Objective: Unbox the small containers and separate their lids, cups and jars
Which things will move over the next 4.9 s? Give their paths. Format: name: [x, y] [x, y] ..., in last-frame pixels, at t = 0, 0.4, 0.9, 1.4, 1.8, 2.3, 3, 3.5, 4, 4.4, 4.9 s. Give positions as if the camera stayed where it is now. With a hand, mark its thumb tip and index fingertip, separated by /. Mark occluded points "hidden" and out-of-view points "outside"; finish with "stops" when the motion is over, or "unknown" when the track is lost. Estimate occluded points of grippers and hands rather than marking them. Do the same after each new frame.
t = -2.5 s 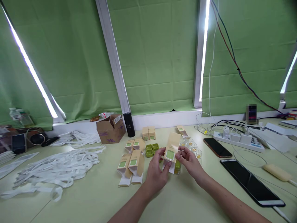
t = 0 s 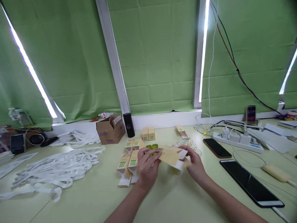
tan carton with green label: [173, 156] [160, 146] [158, 145] [156, 140] [167, 129] [172, 130] stops
green square lid: [175, 170] [175, 170] [175, 170] [175, 170] [175, 170] [175, 170] [175, 170] [174, 163] [170, 156] [172, 156] [170, 158]
clear square jar: [176, 173] [176, 173] [176, 173] [176, 173] [176, 173] [176, 173] [176, 173] [175, 170] [171, 162] [174, 161] [174, 159]
left hand: [159, 156]/[162, 155] [156, 149]/[155, 155] [156, 149]/[154, 156] [154, 149]/[156, 146] [158, 152]/[160, 151] [160, 154]/[163, 154] [170, 169]/[172, 156] [172, 170]/[174, 159] [167, 157]/[166, 152] [163, 154]/[165, 152] [165, 158]/[166, 155]
right hand: [181, 156]/[178, 151] [176, 165]/[169, 160] [170, 162]/[162, 158] [168, 144]/[165, 145] [175, 132]/[172, 132] [177, 135]/[177, 136] [179, 136]/[177, 137] [179, 158]/[176, 154] [176, 157]/[171, 158] [179, 154]/[172, 157] [175, 164]/[173, 152]

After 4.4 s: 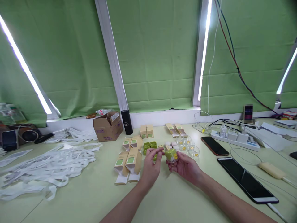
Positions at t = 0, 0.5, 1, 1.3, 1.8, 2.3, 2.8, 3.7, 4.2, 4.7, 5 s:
green square lid: [171, 154] [168, 156] [167, 157] [168, 158] [167, 158] [157, 151] [157, 152] [159, 154] [160, 156] [164, 162] [167, 157]
clear square jar: [172, 159] [172, 156] [172, 155] [172, 156] [172, 156] [177, 152] [190, 150] [189, 154] [190, 154] [190, 155] hidden
white inner cup: hidden hidden hidden hidden hidden [161, 151] [162, 152] [163, 154] [165, 157] [169, 162] [171, 157]
left hand: [161, 152]/[163, 150] [163, 156]/[164, 152] [162, 159]/[166, 161] [163, 160]/[166, 162] [162, 157]/[163, 160] [155, 147]/[152, 151] [155, 148]/[152, 152] [157, 149]/[154, 153] [161, 153]/[157, 156] [165, 155]/[162, 159] [165, 154]/[162, 152]
right hand: [177, 152]/[170, 155] [173, 162]/[172, 150] [171, 163]/[171, 150] [171, 165]/[169, 152] [171, 163]/[168, 152] [178, 155]/[173, 149] [190, 148]/[187, 150] [193, 153]/[190, 156] [175, 159]/[170, 148] [171, 166]/[166, 156] [171, 163]/[170, 153]

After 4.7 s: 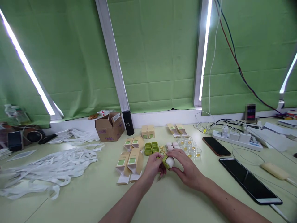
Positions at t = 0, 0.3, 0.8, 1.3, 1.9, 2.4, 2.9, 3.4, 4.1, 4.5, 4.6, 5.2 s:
green square lid: [166, 162] [168, 157] [170, 160] [168, 153] [170, 154] [167, 158] [165, 159] [168, 157] [162, 151] stops
white inner cup: [170, 162] [173, 157] [171, 157] [171, 156] [172, 160] [172, 160] [171, 159] [174, 157] [181, 147] [182, 148] [182, 149] [174, 151]
left hand: [166, 155]/[163, 159] [166, 154]/[163, 152] [168, 156]/[168, 154] [167, 160]/[168, 151] [167, 165]/[172, 154] [169, 163]/[172, 153] [166, 162]/[171, 155] [171, 163]/[170, 151] [163, 154]/[160, 146] [163, 154]/[160, 146] [163, 154]/[160, 146] [161, 153]/[158, 145]
right hand: [172, 167]/[167, 156] [172, 163]/[171, 154] [171, 163]/[170, 154] [173, 161]/[172, 149] [177, 162]/[171, 157] [175, 163]/[168, 155] [175, 162]/[167, 154] [174, 159]/[171, 153] [186, 145]/[181, 145] [183, 149]/[180, 144] [180, 152]/[178, 145] [178, 154]/[172, 148]

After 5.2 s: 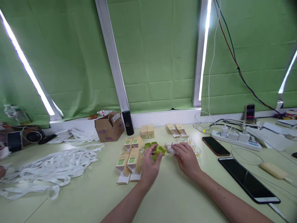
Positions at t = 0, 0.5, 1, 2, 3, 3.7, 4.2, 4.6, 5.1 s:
green square lid: [161, 151] [160, 151] [160, 151] [162, 150] [166, 153] stops
left hand: [161, 153]/[157, 145] [161, 153]/[158, 146] [161, 152]/[157, 145] [165, 156]/[157, 148] [162, 152]/[163, 160] [163, 155]/[163, 152] [162, 155]/[163, 155] [162, 157]/[163, 158] [164, 157]/[163, 151]
right hand: [177, 154]/[171, 148] [177, 156]/[171, 156] [178, 157]/[172, 158] [177, 153]/[172, 149] [166, 159]/[167, 149] [167, 159]/[166, 148] stops

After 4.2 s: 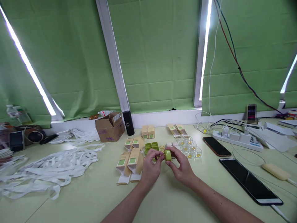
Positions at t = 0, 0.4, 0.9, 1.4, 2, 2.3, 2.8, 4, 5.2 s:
left hand: [162, 155]/[164, 155] [163, 157]/[164, 158] [164, 157]/[163, 152] [165, 159]/[163, 148] [166, 160]/[165, 150] [166, 161]/[168, 151] [166, 161]/[168, 151] [164, 159]/[166, 149] [162, 158]/[165, 149]
right hand: [168, 161]/[166, 150] [168, 162]/[165, 151] [167, 160]/[165, 149] [168, 158]/[165, 147] [171, 157]/[167, 152] [172, 157]/[166, 155] [173, 155]/[168, 156] [172, 154]/[169, 158] [171, 155]/[169, 159]

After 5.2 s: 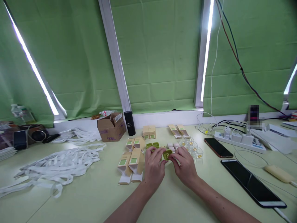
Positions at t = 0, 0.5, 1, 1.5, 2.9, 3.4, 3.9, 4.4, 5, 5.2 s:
green square lid: [167, 154] [160, 149] [155, 147] [155, 147] [158, 147] [158, 147] [151, 154] [151, 158] stops
small gold insert: [168, 156] [167, 156] [165, 153] [163, 154] hidden hidden hidden hidden hidden hidden
left hand: [163, 159]/[166, 149] [157, 155]/[158, 146] [155, 152]/[151, 144] [155, 151]/[150, 144] [155, 146]/[158, 150] [154, 146]/[157, 151] [147, 153]/[150, 155] [147, 160]/[149, 164] [144, 161]/[148, 163] [144, 161]/[148, 162]
right hand: [173, 155]/[170, 159] [172, 157]/[169, 161] [170, 153]/[167, 157] [166, 155]/[164, 157] [171, 153]/[167, 149] [169, 155]/[166, 148] [170, 154]/[166, 150] [165, 164]/[161, 165] stops

